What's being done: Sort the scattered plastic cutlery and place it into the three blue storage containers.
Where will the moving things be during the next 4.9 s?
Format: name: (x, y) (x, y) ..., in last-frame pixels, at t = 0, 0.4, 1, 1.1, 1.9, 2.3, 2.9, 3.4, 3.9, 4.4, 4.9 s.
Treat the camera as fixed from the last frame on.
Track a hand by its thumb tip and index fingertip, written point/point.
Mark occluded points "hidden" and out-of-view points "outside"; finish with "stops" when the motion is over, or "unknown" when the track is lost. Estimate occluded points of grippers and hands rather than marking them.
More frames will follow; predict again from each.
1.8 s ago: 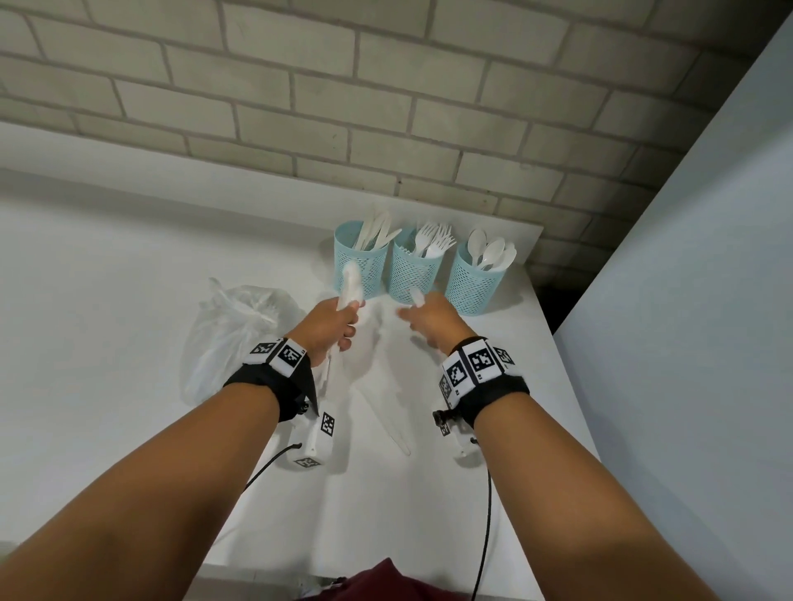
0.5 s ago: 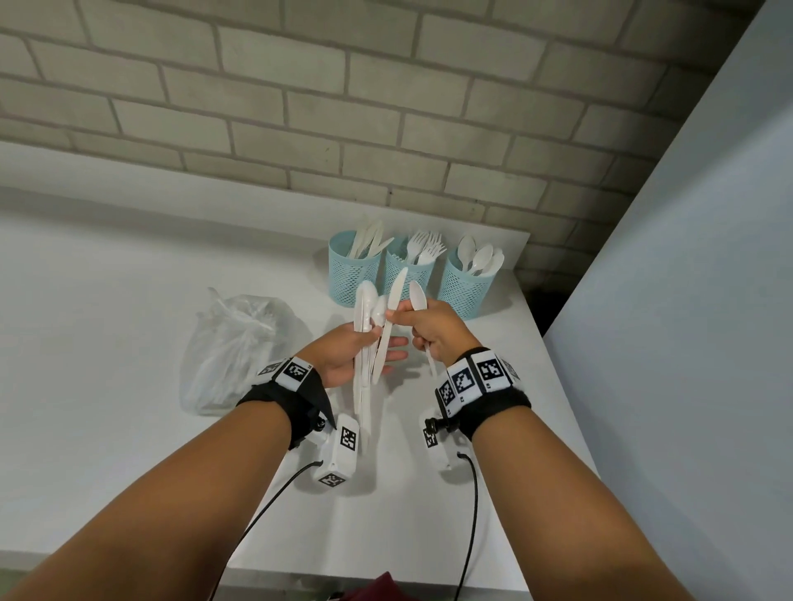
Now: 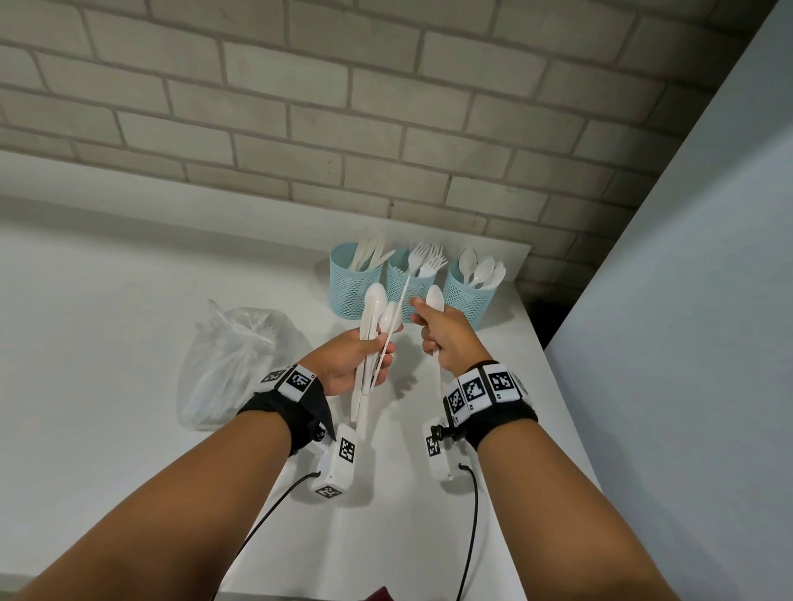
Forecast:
bunch of white plastic knives: (369, 344) (372, 337) (366, 327) (366, 327) (384, 318) (386, 320) (390, 329) (396, 325) (382, 332) (381, 323) (383, 299)
bunch of white plastic spoons: (435, 317) (430, 315) (429, 307) (424, 300) (444, 277) (448, 278) (455, 267) (453, 262) (466, 251) (448, 241) (503, 222)
white plastic knife: (392, 327) (386, 315) (377, 306) (377, 305) (401, 297) (407, 301) (415, 308) (416, 298) hidden hidden hidden
left hand: (390, 336)/(402, 329) (383, 312)/(404, 325) (389, 320)/(395, 324) (389, 319)/(394, 322) (395, 290)/(415, 308) (395, 298)/(413, 308) (400, 299)/(423, 331) (401, 298)/(415, 331) (402, 312)/(416, 322) (400, 301)/(412, 300) (389, 264)/(407, 275)
right hand: (414, 299)/(414, 306) (406, 303)/(410, 311) (429, 283)/(423, 287) (421, 274)/(412, 283) (431, 268)/(423, 277) (429, 269)/(427, 274) (433, 266)/(432, 273) (439, 256)/(424, 263) (458, 242)/(450, 249) (429, 247)/(419, 266) (488, 224)/(479, 236)

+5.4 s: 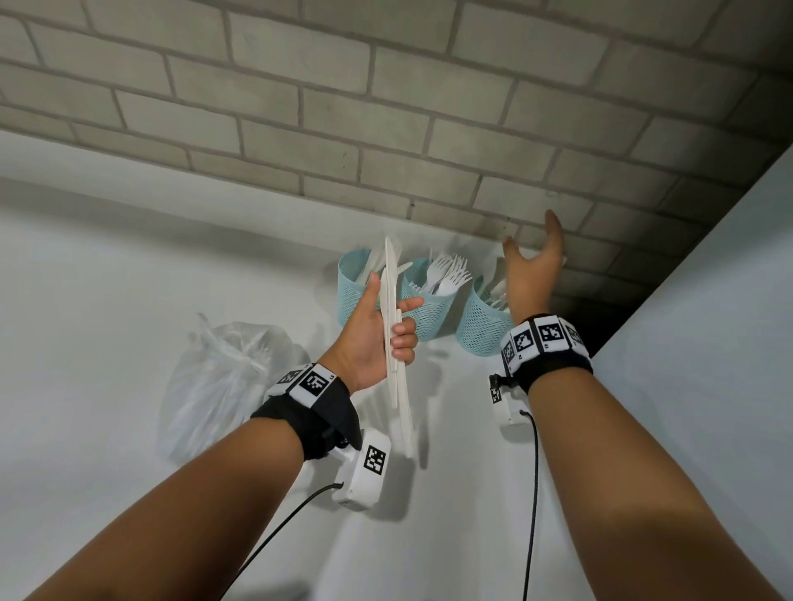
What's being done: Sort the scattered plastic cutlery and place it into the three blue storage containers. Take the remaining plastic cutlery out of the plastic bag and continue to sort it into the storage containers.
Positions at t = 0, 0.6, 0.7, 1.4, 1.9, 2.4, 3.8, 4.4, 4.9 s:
clear plastic bag of cutlery: (226, 384) (226, 384) (226, 384) (226, 384) (226, 384) (226, 384) (226, 384) (242, 388) (261, 369)
bunch of white plastic knives: (394, 332) (403, 349) (402, 351) (371, 330) (347, 330) (373, 345) (411, 219) (369, 250) (370, 262)
white plastic knife: hidden hidden hidden (400, 380) (432, 340) (398, 356) hidden hidden hidden
left hand: (382, 275)/(421, 303) (422, 337)/(451, 327) (415, 337)/(447, 326) (360, 275)/(388, 275) (346, 290)/(365, 283) (363, 295)/(391, 303) (286, 324)/(241, 295) (256, 367)/(222, 358) (264, 317)/(246, 333)
right hand: (507, 238)/(542, 216) (411, 264)/(414, 287) (420, 265)/(413, 284) (401, 358)/(392, 378) (432, 360)/(420, 358) (385, 347)/(386, 362) (402, 182)/(393, 209) (361, 217)/(365, 225) (361, 186)/(362, 183)

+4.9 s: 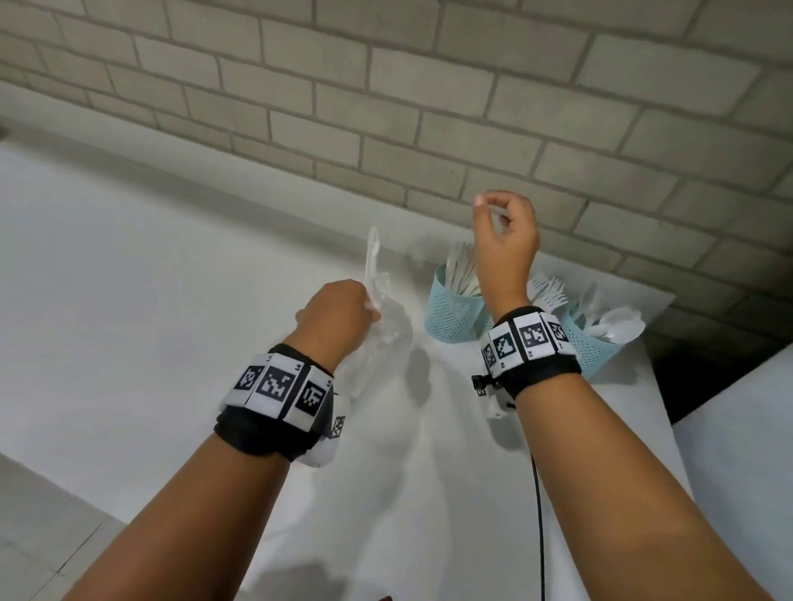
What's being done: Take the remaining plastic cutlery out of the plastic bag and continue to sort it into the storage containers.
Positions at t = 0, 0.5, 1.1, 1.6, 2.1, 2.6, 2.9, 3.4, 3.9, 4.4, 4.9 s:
clear plastic bag of cutlery: (372, 353) (514, 400) (515, 420) (511, 427) (528, 431) (518, 427) (524, 421) (545, 416) (541, 424) (517, 414) (518, 412)
left hand: (372, 310)/(358, 321) (517, 348)/(514, 355) (517, 372)/(506, 384) (519, 387)/(505, 366) (535, 393)/(520, 382) (535, 387)/(521, 381) (526, 347)/(509, 353) (551, 280)/(533, 302) (506, 342)/(508, 341) (479, 328)/(482, 307) (491, 351)/(459, 319)
right hand: (478, 202)/(479, 199) (527, 323)/(533, 345) (614, 329)/(606, 340) (524, 385)/(533, 378) (558, 381)/(559, 387) (542, 382)/(547, 376) (570, 369)/(564, 367) (650, 312)/(635, 321) (617, 366)/(612, 323) (541, 360)/(527, 377) (596, 354)/(592, 350)

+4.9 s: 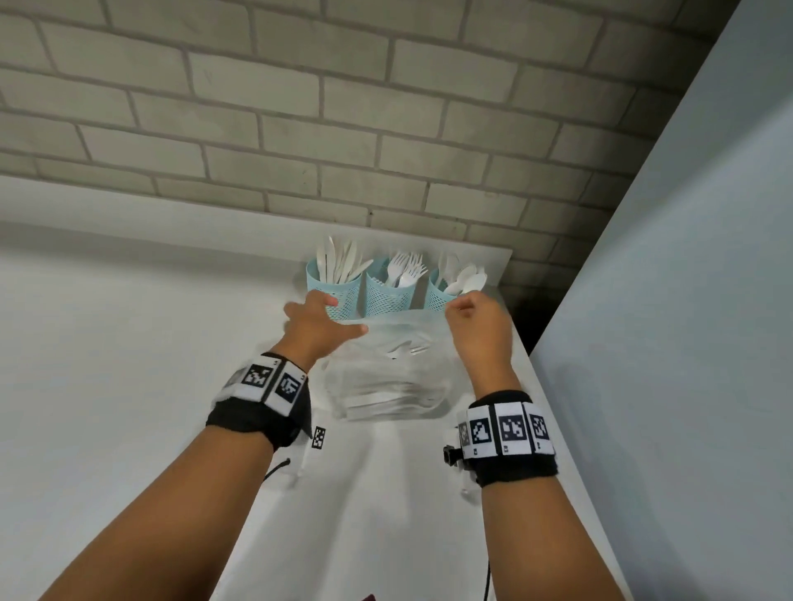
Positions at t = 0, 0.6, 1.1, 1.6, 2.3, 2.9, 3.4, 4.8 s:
clear plastic bag of cutlery: (392, 369) (388, 369) (378, 374) (381, 375) (382, 375) (382, 375) (378, 383) (395, 386)
left hand: (365, 326)/(333, 305) (338, 340)/(334, 330) (325, 318)/(321, 332) (332, 353)/(334, 353) (331, 348)/(337, 345) (345, 376)/(330, 337) (319, 368)/(331, 353) (379, 383)/(378, 358)
right hand: (447, 306)/(445, 304) (445, 342)/(434, 334) (458, 338)/(451, 335) (424, 343)/(413, 342) (458, 317)/(457, 321) (435, 348)/(430, 348) (411, 363)/(402, 355) (429, 378)/(422, 345)

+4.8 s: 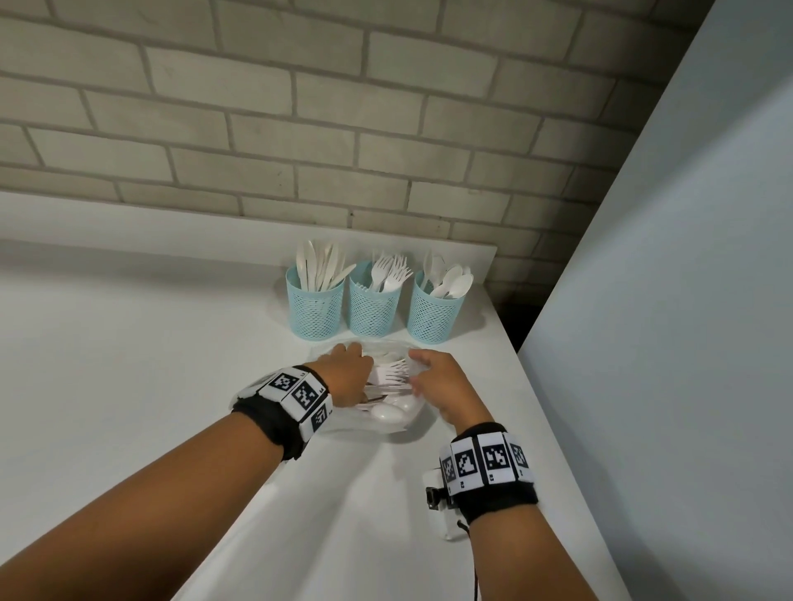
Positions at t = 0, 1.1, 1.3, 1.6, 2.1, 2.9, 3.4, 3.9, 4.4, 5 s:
handful of white plastic knives: hidden (384, 355) (377, 331) (367, 308) (368, 322) (366, 331) (363, 330) (363, 333) (360, 330) (346, 323)
bunch of white plastic forks: hidden hidden hidden (392, 281) (387, 296) (394, 321) (417, 327) (432, 326) (420, 301) (410, 263)
left hand: (367, 392)/(365, 366) (374, 365)/(370, 366) (373, 342)/(377, 349) (374, 307)/(386, 299) (378, 309)/(396, 302) (383, 321)/(396, 311) (379, 322)/(390, 317) (381, 338)/(393, 326) (380, 323)/(387, 324) (365, 311)/(374, 315)
right hand: (418, 385)/(410, 351) (417, 372)/(410, 348) (426, 366)/(412, 339) (404, 318)/(401, 299) (380, 277)/(380, 269) (394, 286)/(388, 289) (417, 272)/(405, 277) (404, 287)/(396, 291) (411, 276)/(407, 283) (431, 240)/(422, 242)

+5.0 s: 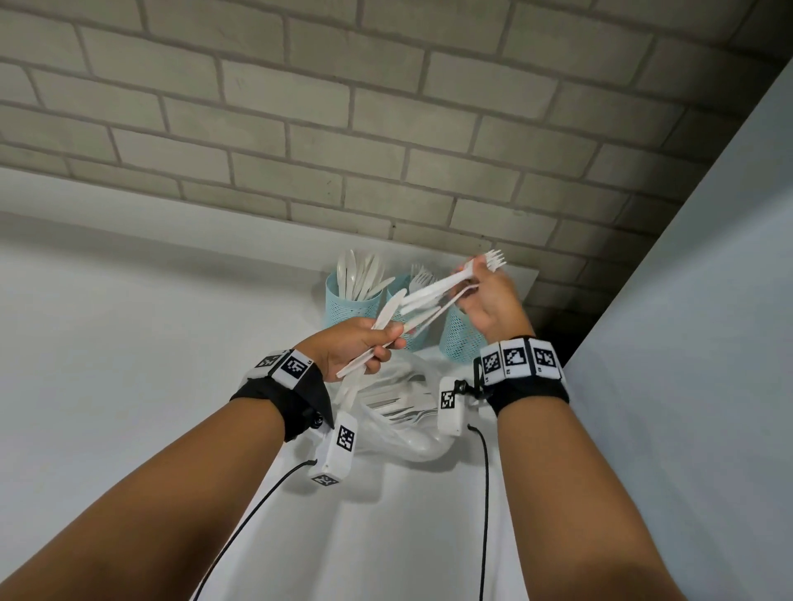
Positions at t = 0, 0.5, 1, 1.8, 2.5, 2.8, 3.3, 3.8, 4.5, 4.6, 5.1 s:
clear plastic bag of cutlery: (396, 415) (396, 415) (396, 415) (396, 415) (396, 415) (396, 415) (396, 415) (396, 415) (418, 419) (419, 418) (408, 421)
handful of white plastic knives: (382, 337) (366, 311) (369, 315) (381, 332) (377, 336) (376, 301) (378, 251) (371, 280) stops
bunch of white plastic forks: (452, 283) (437, 262) (423, 291) stops
handful of mixed white plastic cutlery: hidden hidden hidden hidden hidden hidden hidden hidden (417, 399) (418, 399) (419, 366)
left hand: (402, 326)/(410, 331) (384, 295)/(393, 293) (388, 307)/(399, 298) (395, 333)/(419, 300) (390, 340)/(413, 326) (385, 301)/(393, 325) (361, 303)/(354, 320) (397, 377)/(394, 384) (399, 409)/(397, 384) (400, 407)/(398, 387) (414, 373)/(413, 364)
right hand: (474, 261)/(465, 262) (452, 245)/(450, 228) (417, 260)/(417, 248) (396, 296)/(387, 280) (379, 294)/(374, 281) (384, 272)/(386, 259) (403, 220)/(407, 205) (391, 247)/(383, 243) (435, 361)/(441, 366) (435, 363)/(444, 368) (446, 319)/(444, 333)

